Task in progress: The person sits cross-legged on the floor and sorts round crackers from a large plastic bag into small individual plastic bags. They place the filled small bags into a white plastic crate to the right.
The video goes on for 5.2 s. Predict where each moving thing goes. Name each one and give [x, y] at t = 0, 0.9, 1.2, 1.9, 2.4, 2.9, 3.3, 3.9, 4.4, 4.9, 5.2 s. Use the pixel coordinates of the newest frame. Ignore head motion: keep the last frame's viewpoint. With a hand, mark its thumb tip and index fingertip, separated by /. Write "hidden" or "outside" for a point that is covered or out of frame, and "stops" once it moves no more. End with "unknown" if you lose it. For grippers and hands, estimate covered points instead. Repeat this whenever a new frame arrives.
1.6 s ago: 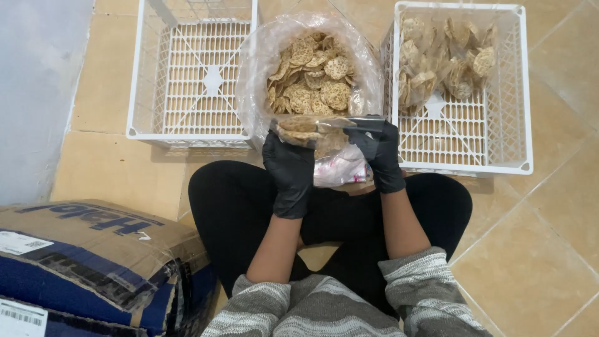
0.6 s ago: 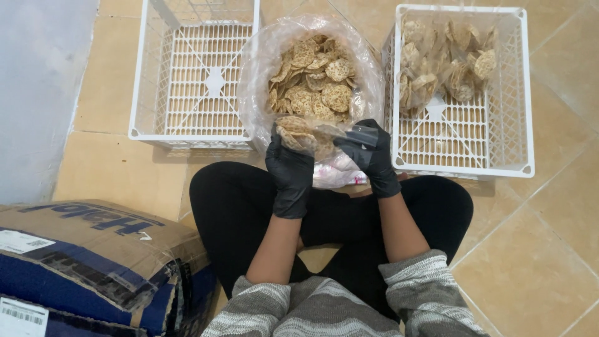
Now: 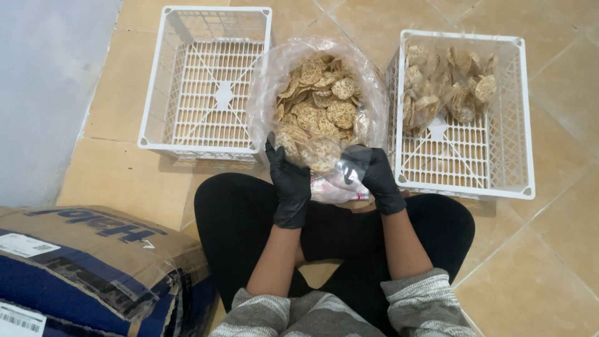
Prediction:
small clear bag of crackers: [312, 152] [312, 152] [312, 150] [312, 151] [311, 150] [311, 150] [306, 146] [280, 136] [278, 128] [283, 132] [280, 135]
left hand: [279, 142]/[270, 132] [281, 147]/[273, 137] [281, 146]/[274, 136] [281, 147]/[275, 138] [278, 147]/[278, 137] [285, 145]/[279, 136] [277, 138]/[275, 132] [246, 135]/[250, 127] [247, 129]/[252, 119] [253, 132]/[258, 121] [246, 135]/[252, 124]
right hand: [343, 159]/[345, 157] [339, 164]/[338, 153] [341, 160]/[342, 147] [337, 159]/[341, 143] [341, 156]/[342, 148] [339, 156]/[338, 149] [350, 150]/[350, 137] [365, 116]/[362, 108] [333, 123]/[333, 102] [344, 109]/[343, 86] [348, 114]/[347, 87]

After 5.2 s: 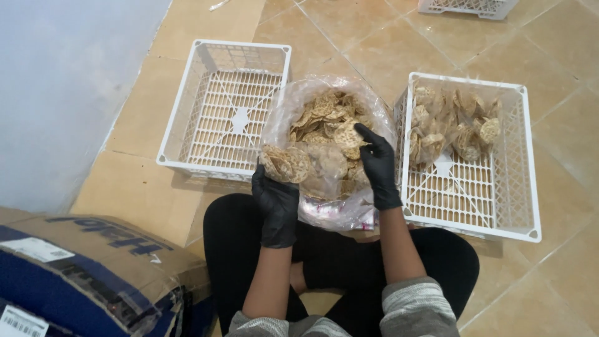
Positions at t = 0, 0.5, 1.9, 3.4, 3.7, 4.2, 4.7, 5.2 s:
small clear bag of crackers: [291, 164] [292, 169] [297, 187] [299, 186] [293, 189] [288, 185] [263, 184] [263, 180]
round cracker: [349, 135] [364, 165] [332, 192] hidden hidden hidden hidden hidden
left hand: [259, 162]/[266, 151] [258, 167]/[263, 155] [253, 174]/[264, 165] [268, 172]/[275, 163] [266, 172]/[275, 165] [252, 168]/[263, 163] [241, 174]/[257, 166] [234, 172]/[251, 165]
right hand: [356, 148]/[356, 124] [380, 163]/[384, 158] [330, 217]/[325, 206] [318, 201]/[328, 194] [309, 211]/[319, 200] [318, 203]/[325, 198] [371, 153]/[374, 152] [327, 184]/[327, 172]

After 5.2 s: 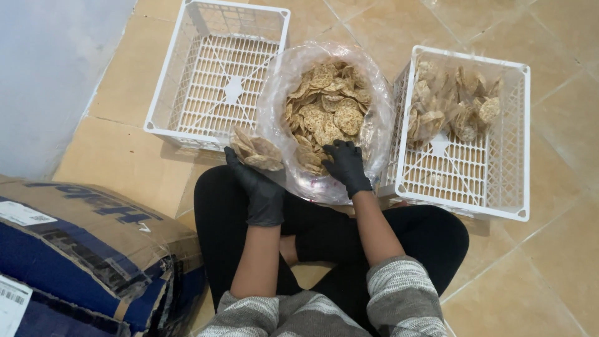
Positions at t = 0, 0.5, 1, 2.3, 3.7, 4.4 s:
small clear bag of crackers: [259, 153] [276, 148] [285, 141] [273, 146] [286, 152] [302, 154]
round cracker: hidden hidden [341, 151] [357, 202] [316, 162] hidden
left hand: [229, 143]/[246, 137] [242, 135]/[255, 126] [253, 133]/[264, 122] [252, 148]/[261, 142] [258, 141]/[270, 134] [279, 138]/[280, 131]
right hand: [324, 161]/[324, 149] [319, 164]/[325, 145] [346, 147]/[340, 138] [376, 208]/[378, 200] [332, 172]/[337, 169] [332, 154]/[339, 146]

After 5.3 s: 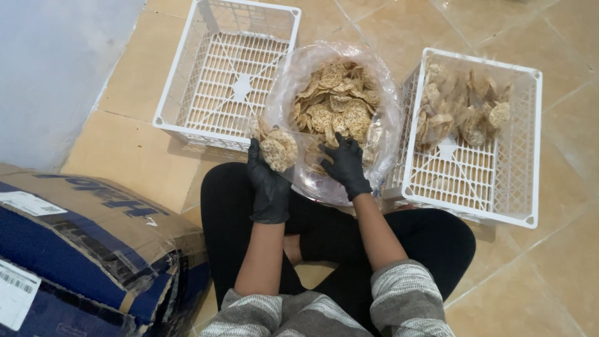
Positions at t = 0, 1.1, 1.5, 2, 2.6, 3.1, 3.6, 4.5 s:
small clear bag of crackers: [278, 150] [279, 148] [293, 149] [268, 154] [263, 157] [264, 157] [262, 157] [250, 150]
round cracker: hidden [326, 161] [304, 155] [270, 153] hidden hidden hidden hidden
round cracker: hidden hidden hidden hidden hidden [332, 153] [330, 147] [289, 195]
left hand: [255, 132]/[267, 129] [256, 133]/[264, 128] [269, 132]/[276, 127] [246, 136]/[261, 136] [240, 140]/[256, 135] [241, 141]/[254, 138] [250, 155]/[257, 137] [242, 140]/[262, 123]
right hand: [322, 162]/[321, 147] [339, 159]/[341, 149] [314, 170]/[319, 158] [319, 167]/[319, 157] [329, 165]/[333, 154] [339, 152]/[342, 143] [321, 154]/[327, 137] [291, 213]/[291, 215]

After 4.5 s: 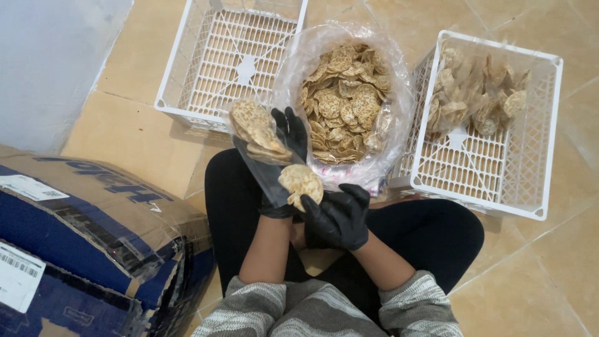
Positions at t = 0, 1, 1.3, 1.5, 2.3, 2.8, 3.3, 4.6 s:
small clear bag of crackers: [259, 137] [275, 136] [297, 137] [341, 139] [478, 125] [470, 137] [470, 120] [464, 113]
left hand: [251, 125]/[272, 108] [252, 130]/[270, 116] [275, 128]/[291, 118] [296, 130]/[326, 126] [294, 149]/[308, 141] [292, 150]/[307, 144] [288, 155]/[303, 149] [285, 151]/[298, 147]
right hand: [303, 203]/[303, 206] [300, 199]/[314, 158] [330, 158]/[330, 151] [376, 158]/[381, 146] [480, 110]/[474, 117] [499, 115]/[531, 104] [453, 128]/[465, 127] [456, 118]/[468, 117]

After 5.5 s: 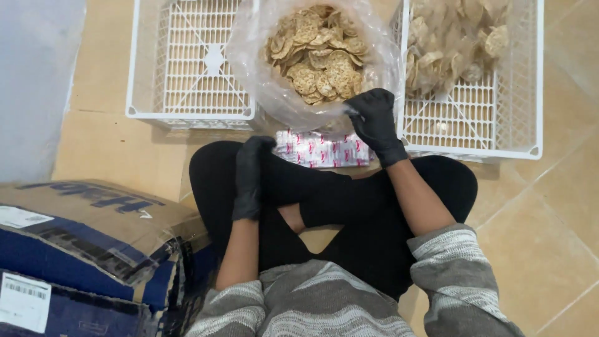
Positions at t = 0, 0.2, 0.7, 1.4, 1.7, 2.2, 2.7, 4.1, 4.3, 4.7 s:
large plastic bag of crackers: [315, 58] [315, 59] [313, 62] [313, 65] [313, 66] [310, 78] [310, 69] stops
empty small clear plastic bag: hidden hidden hidden hidden [274, 146] [254, 167] [275, 159] [326, 102] [322, 109] [317, 113]
left hand: [264, 137]/[271, 136] [278, 130]/[277, 125] [284, 136]/[275, 132] [290, 133]/[284, 119] [270, 129]/[258, 129] [248, 133]/[235, 131] [258, 135]/[247, 116] [317, 116]/[303, 97] [307, 120]/[300, 105] [314, 128]/[312, 111]
right hand: [345, 114]/[342, 106] [346, 117]/[343, 106] [347, 121]/[342, 108] [348, 122]/[342, 110] [346, 123]/[344, 114] [316, 149]/[303, 142] [331, 133]/[322, 129] [324, 126]/[333, 122] [318, 127]/[329, 127] [325, 121]/[334, 124]

